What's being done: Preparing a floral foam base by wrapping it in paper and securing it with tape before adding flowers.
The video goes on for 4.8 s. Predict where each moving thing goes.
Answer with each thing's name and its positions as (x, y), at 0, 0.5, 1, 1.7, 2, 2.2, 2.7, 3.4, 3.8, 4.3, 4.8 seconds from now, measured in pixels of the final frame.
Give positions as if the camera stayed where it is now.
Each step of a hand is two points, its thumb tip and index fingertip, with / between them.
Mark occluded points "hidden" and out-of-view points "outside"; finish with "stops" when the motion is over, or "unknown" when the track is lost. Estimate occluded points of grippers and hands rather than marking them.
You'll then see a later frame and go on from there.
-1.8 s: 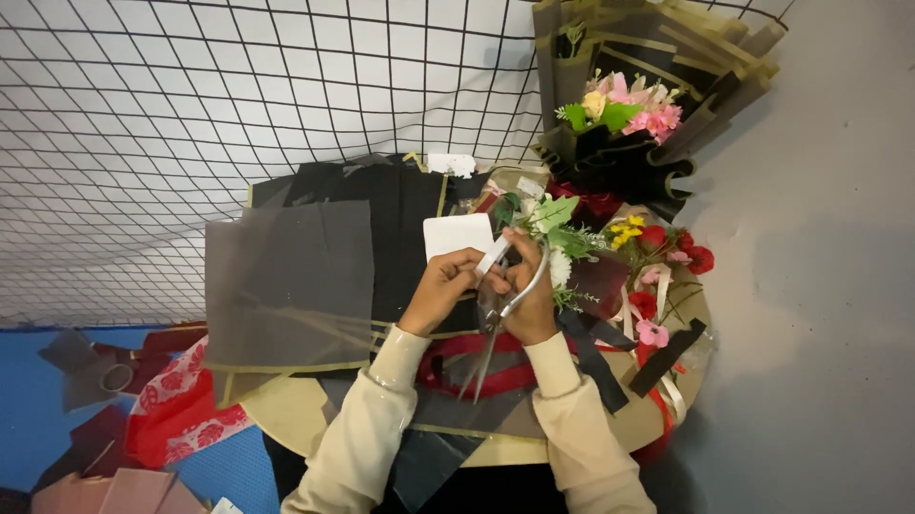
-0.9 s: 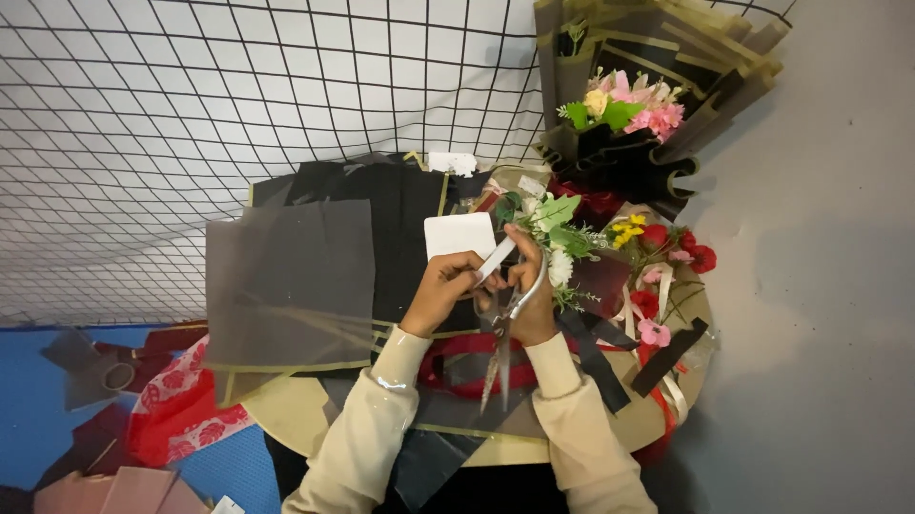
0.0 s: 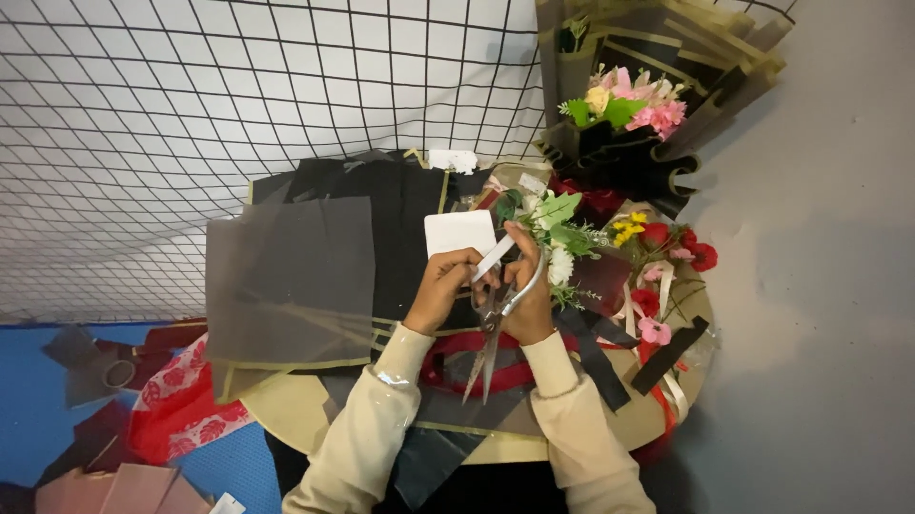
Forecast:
silver scissors: (495, 320) (493, 317) (496, 317) (493, 316) (493, 316) (495, 313) (510, 305) (539, 287) (546, 272) (570, 304) (563, 310)
roll of clear tape: (493, 257) (495, 257) (497, 254) (497, 253) (496, 254) (499, 252) (502, 260) (517, 261) (450, 310) (467, 293) (465, 292)
left hand: (478, 270)/(489, 276) (484, 270)/(495, 274) (484, 275)/(496, 272) (485, 270)/(490, 276) (483, 274)/(493, 277) (486, 264)/(496, 272) (490, 259)/(495, 252) (472, 262)/(481, 269) (492, 257)/(497, 238) (488, 261)/(498, 253) (478, 256)/(499, 253)
right hand: (480, 269)/(495, 253) (478, 282)/(508, 281) (475, 282)/(511, 279) (476, 282)/(507, 281) (480, 280)/(508, 279) (478, 282)/(509, 280) (476, 298)/(506, 259) (511, 266)/(535, 244) (496, 261)/(523, 275) (491, 313)/(534, 296) (499, 276)/(517, 275)

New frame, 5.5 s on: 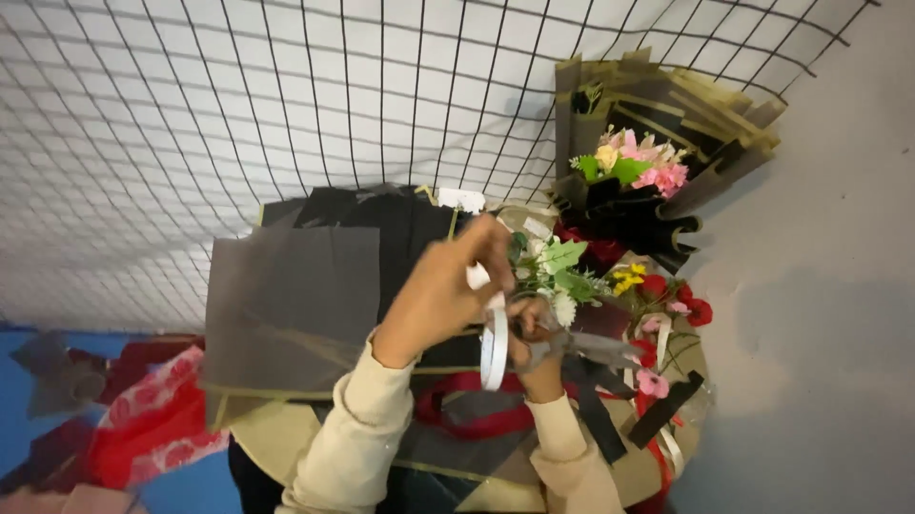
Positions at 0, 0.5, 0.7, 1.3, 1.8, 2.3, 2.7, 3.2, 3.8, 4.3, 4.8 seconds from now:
silver scissors: (555, 343) (515, 318) (511, 317) (488, 307) (481, 340) (477, 337) (460, 339) (463, 340) (445, 356) (442, 371) (442, 371)
roll of clear tape: (495, 347) (493, 337) (483, 332) (527, 336) (418, 324) (379, 332) (369, 333) (399, 329) (391, 342) (377, 339) (377, 339)
strip of clear tape: hidden hidden hidden hidden hidden hidden hidden hidden (434, 282) (471, 290) (470, 292)
left hand: (507, 298)/(517, 259) (492, 271)/(480, 237) (481, 261)/(471, 225) (480, 267)/(467, 232) (446, 256)/(429, 241) (423, 247)/(416, 245) (435, 260)/(429, 254) (446, 256)/(443, 246) (449, 253)/(446, 239) (459, 277)/(465, 249) (471, 276)/(477, 250)
right hand: (479, 319)/(500, 291) (467, 328)/(490, 328) (468, 330)/(496, 329) (461, 335)/(473, 332) (471, 389)/(487, 360) (477, 398)/(498, 358) (468, 380)/(490, 356) (493, 362)/(500, 354) (473, 380)/(469, 359) (485, 310)/(474, 299) (468, 314)/(470, 305)

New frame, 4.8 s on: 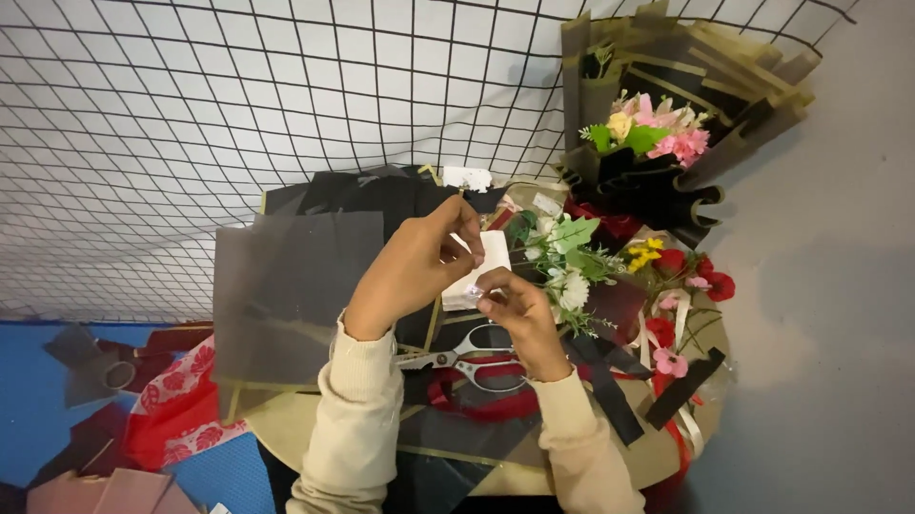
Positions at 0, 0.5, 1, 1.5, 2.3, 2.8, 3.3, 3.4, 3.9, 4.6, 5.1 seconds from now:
strip of clear tape: (476, 280) (481, 274) (480, 274) (480, 266) (445, 265) stops
left hand: (475, 264)/(481, 236) (461, 250)/(465, 223) (449, 231)/(444, 209) (458, 229)/(451, 210) (445, 232)/(433, 220) (444, 231)/(433, 219) (444, 232)/(430, 219) (443, 233)/(429, 219) (444, 235)/(429, 222) (448, 234)/(451, 234) (440, 218)/(451, 234)
right hand: (475, 302)/(478, 292) (489, 295)/(492, 296) (513, 307)/(510, 308) (493, 300)/(502, 297) (450, 303)/(443, 302) stops

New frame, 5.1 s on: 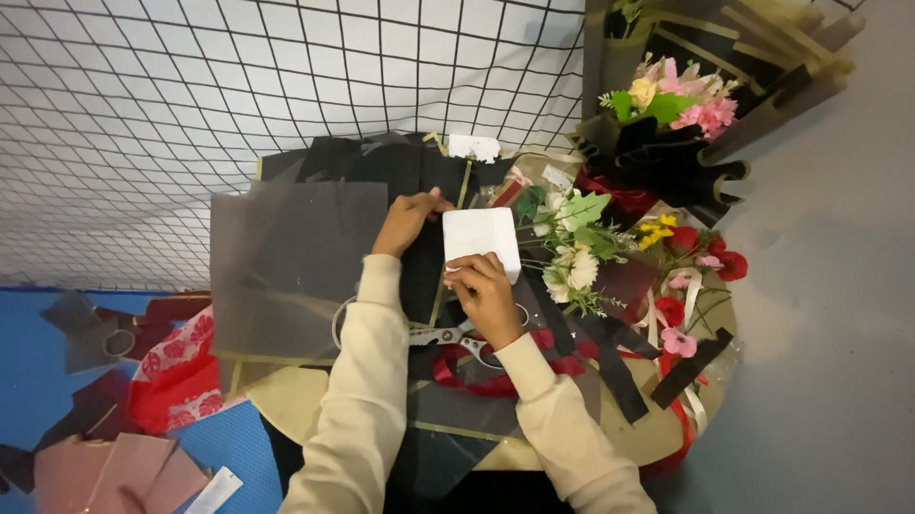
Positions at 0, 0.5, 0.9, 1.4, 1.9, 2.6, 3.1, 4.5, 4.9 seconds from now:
left hand: (443, 187)/(453, 205) (444, 215)/(446, 221) (450, 214)/(451, 217) (448, 214)/(449, 216) (447, 213)/(449, 214) (450, 211)/(450, 213) (450, 216)/(451, 218) (450, 233)/(454, 220) (452, 230)/(457, 217)
right hand: (447, 277)/(444, 279) (448, 280)/(446, 281) (450, 288)/(446, 286) (447, 292)/(456, 292) (446, 275)/(458, 259) (449, 281)/(448, 251) (438, 271)/(454, 238) (440, 261)/(459, 222) (438, 251)/(459, 228)

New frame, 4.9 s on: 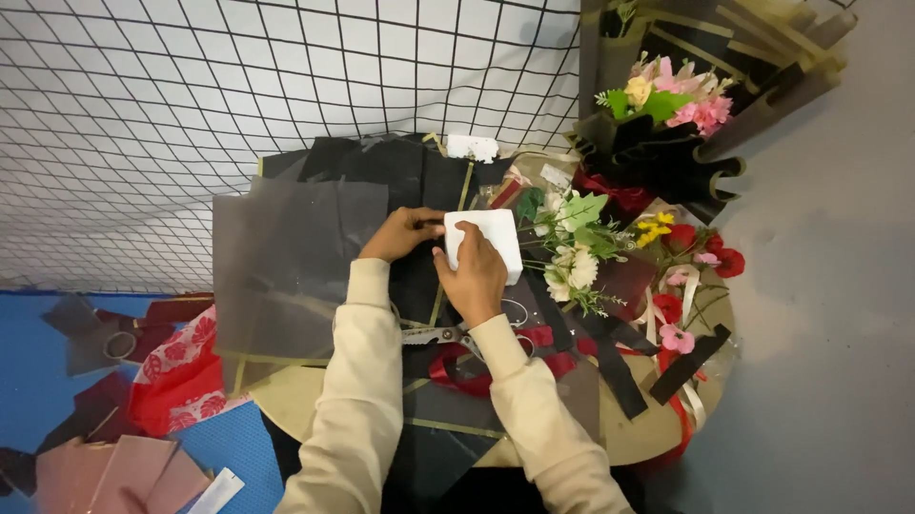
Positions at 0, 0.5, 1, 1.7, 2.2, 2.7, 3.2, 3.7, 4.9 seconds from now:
black gold-edged wrapping paper: (415, 261) (415, 261) (415, 261) (415, 261) (415, 261) (415, 261) (415, 261) (415, 261) (449, 291)
translucent gray wrapping sheets: (299, 271) (299, 271) (299, 271) (299, 271) (299, 271) (299, 271) (299, 271) (299, 271) (338, 244)
left hand: (451, 229)/(456, 216) (442, 248)/(451, 217) (446, 222)/(455, 214) (484, 202)/(488, 198) (498, 224)/(495, 205) (501, 219)/(488, 206) (497, 218)/(491, 214) (494, 215)/(494, 210) (490, 242)/(507, 191)
right hand: (438, 250)/(459, 227) (439, 249)/(458, 230) (440, 249)/(456, 232) (493, 232)/(488, 231) (559, 224)/(560, 222) (630, 228)/(636, 227) (631, 230)/(635, 227) (632, 231)/(638, 227) (501, 251)/(528, 196)

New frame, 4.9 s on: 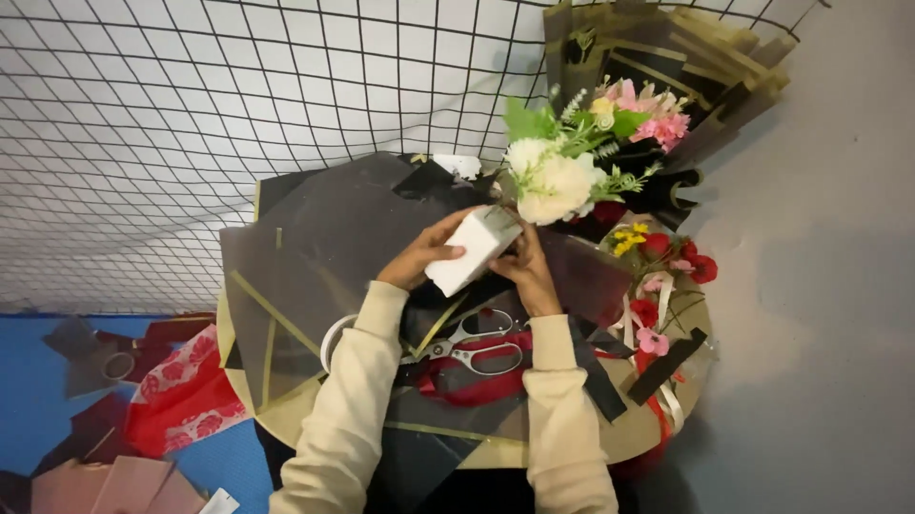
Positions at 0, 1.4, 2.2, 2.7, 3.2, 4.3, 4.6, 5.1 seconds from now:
white foam block with flowers: (472, 250) (537, 239) (578, 249) stops
black gold-edged wrapping paper: (432, 297) (449, 238) (459, 241) (460, 241) (460, 239) (426, 253) stops
translucent gray wrapping sheets: (329, 257) (326, 261) (333, 263) (332, 262) (333, 264) (310, 257) stops
left hand: (469, 250)/(486, 203) (492, 306)/(490, 255) (486, 297)/(488, 262) (477, 265)/(486, 253) (484, 268)/(475, 249) (500, 316)/(507, 297) (498, 315)/(506, 299) (560, 345)/(565, 311)
right hand: (483, 260)/(508, 208) (547, 234)/(577, 216) (520, 279)/(524, 274) (493, 283)/(494, 281) (478, 311)/(477, 312) (590, 404)/(578, 396) (683, 432)/(682, 437) (716, 387)/(705, 374)

